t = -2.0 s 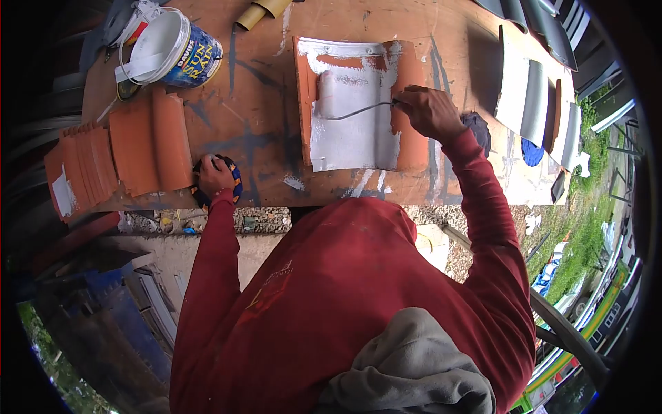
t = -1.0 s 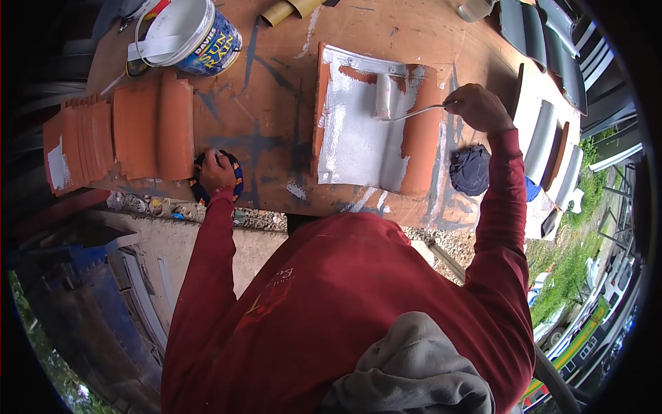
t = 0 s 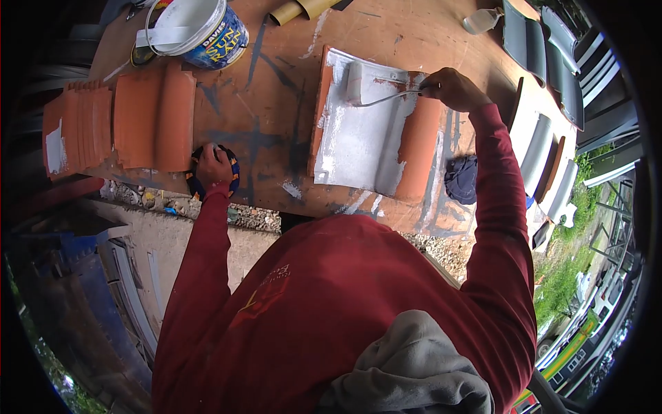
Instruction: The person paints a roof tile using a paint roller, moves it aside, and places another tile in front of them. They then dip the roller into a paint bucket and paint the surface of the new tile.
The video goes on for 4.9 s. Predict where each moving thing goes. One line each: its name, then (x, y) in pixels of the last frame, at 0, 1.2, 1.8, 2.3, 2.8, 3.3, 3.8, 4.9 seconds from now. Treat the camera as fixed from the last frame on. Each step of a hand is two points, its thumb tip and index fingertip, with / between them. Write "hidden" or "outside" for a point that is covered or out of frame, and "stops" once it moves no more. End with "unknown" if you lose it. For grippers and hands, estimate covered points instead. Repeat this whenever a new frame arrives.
small paint roller with black handle: (389, 97) (409, 104) (415, 126) (407, 117) (424, 147) (418, 125) (399, 231) (384, 213)
right hand: (428, 93)/(425, 89) (438, 108)/(439, 106) (404, 149)/(402, 153) (401, 146)/(401, 144) (414, 174)/(410, 173) (401, 147)/(399, 148) (394, 264)/(400, 253) (419, 223)/(415, 221)

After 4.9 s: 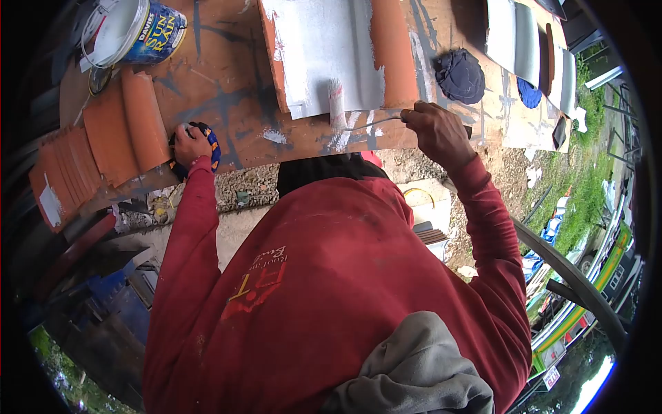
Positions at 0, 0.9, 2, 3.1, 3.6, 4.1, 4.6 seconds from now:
small paint roller with black handle: (374, 122) (382, 21) (381, 2) (422, 143) (416, 130) (412, 72) (407, 32)
right hand: (419, 122)/(414, 121) (376, 43)/(372, 48) (373, 19)/(370, 23) (421, 180)/(413, 176) (418, 160)/(406, 157) (412, 98)/(399, 102) (407, 56)/(396, 60)

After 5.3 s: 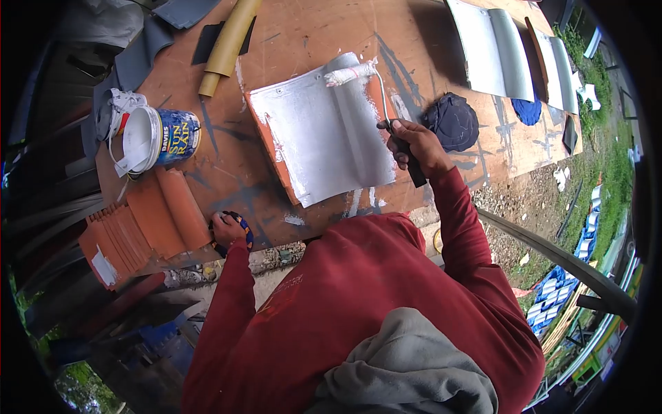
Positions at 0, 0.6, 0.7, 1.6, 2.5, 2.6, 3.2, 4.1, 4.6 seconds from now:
small paint roller with black handle: (385, 106) (415, 176) (419, 186) (435, 202) (415, 163) (431, 196) (414, 164) (441, 198) (397, 99)
left hand: (224, 215)/(220, 214) (224, 214)/(219, 213) (224, 214)/(219, 212) (254, 177)/(263, 178) (275, 163)/(278, 166) stops
right hand: (395, 123)/(383, 131) (423, 203)/(411, 206) (426, 214)/(414, 217) (443, 230)/(430, 231) (424, 189)/(411, 194) (441, 221)/(429, 224) (443, 190)/(437, 187) (455, 227)/(447, 225) (404, 123)/(400, 135)

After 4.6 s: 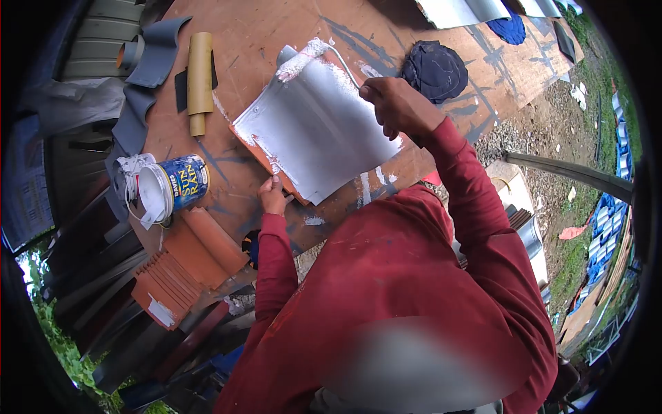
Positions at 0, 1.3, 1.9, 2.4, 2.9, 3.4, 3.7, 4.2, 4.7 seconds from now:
small paint roller with black handle: (348, 70) (458, 178) (360, 63) (372, 76) (421, 126) (375, 77) (435, 149) (424, 131) (430, 134)
right hand: (364, 91)/(369, 104) (477, 209)/(475, 222) (376, 69)/(376, 87) (395, 84)/(391, 103) (450, 135)/(442, 154) (403, 81)/(396, 100) (465, 168)/(454, 185) (452, 153)/(441, 166) (462, 151)/(450, 166)

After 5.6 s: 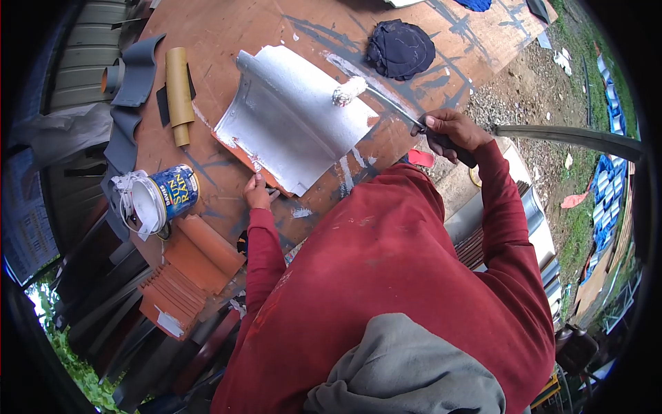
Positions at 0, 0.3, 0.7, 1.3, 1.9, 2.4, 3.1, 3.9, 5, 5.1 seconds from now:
small paint roller with black handle: (391, 103) (394, 100) (431, 148) (413, 122) (361, 73) (403, 110) (322, 58) (315, 164) (330, 156) (332, 164)
left hand: (258, 172)/(262, 170) (257, 173)/(261, 171) (258, 174)/(262, 173) (257, 174)/(261, 172) (257, 173)/(260, 171) (258, 172)/(260, 172) (257, 175)/(261, 176) (251, 238)/(242, 237) stops
right hand: (427, 116)/(417, 133) (424, 115)/(413, 131) (456, 168)/(450, 176) (440, 147)/(433, 156) (390, 90)/(395, 105) (432, 130)/(440, 148) (339, 78)/(349, 89) (360, 178)/(349, 168) (361, 185)/(356, 175) (359, 186)/(354, 183)

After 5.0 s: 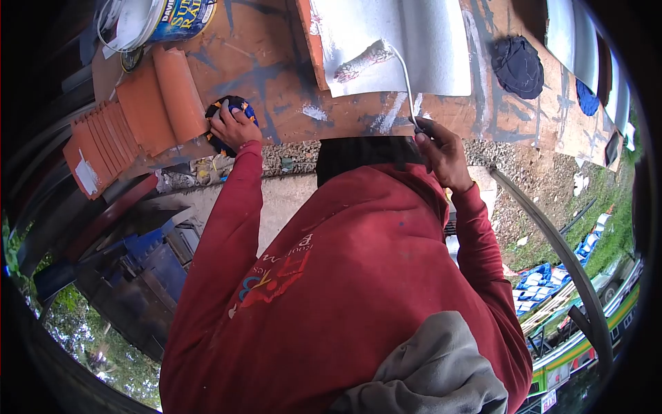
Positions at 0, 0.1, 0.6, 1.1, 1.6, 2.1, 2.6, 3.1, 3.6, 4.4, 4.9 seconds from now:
small paint roller with black handle: (408, 85) (404, 94) (391, 93) (385, 90) (379, 99) (342, 43) (344, 61) (338, 47) (356, 77) (342, 28) outside
right hand: (419, 136)/(416, 122) (419, 136)/(407, 126) (414, 128)/(404, 122) (411, 121)/(400, 122) (412, 126)/(396, 135) (363, 66)/(353, 77) (362, 93)/(351, 101) (351, 71)/(344, 87) (373, 106)/(363, 119) (361, 58)/(353, 70) (360, 40)/(361, 25)

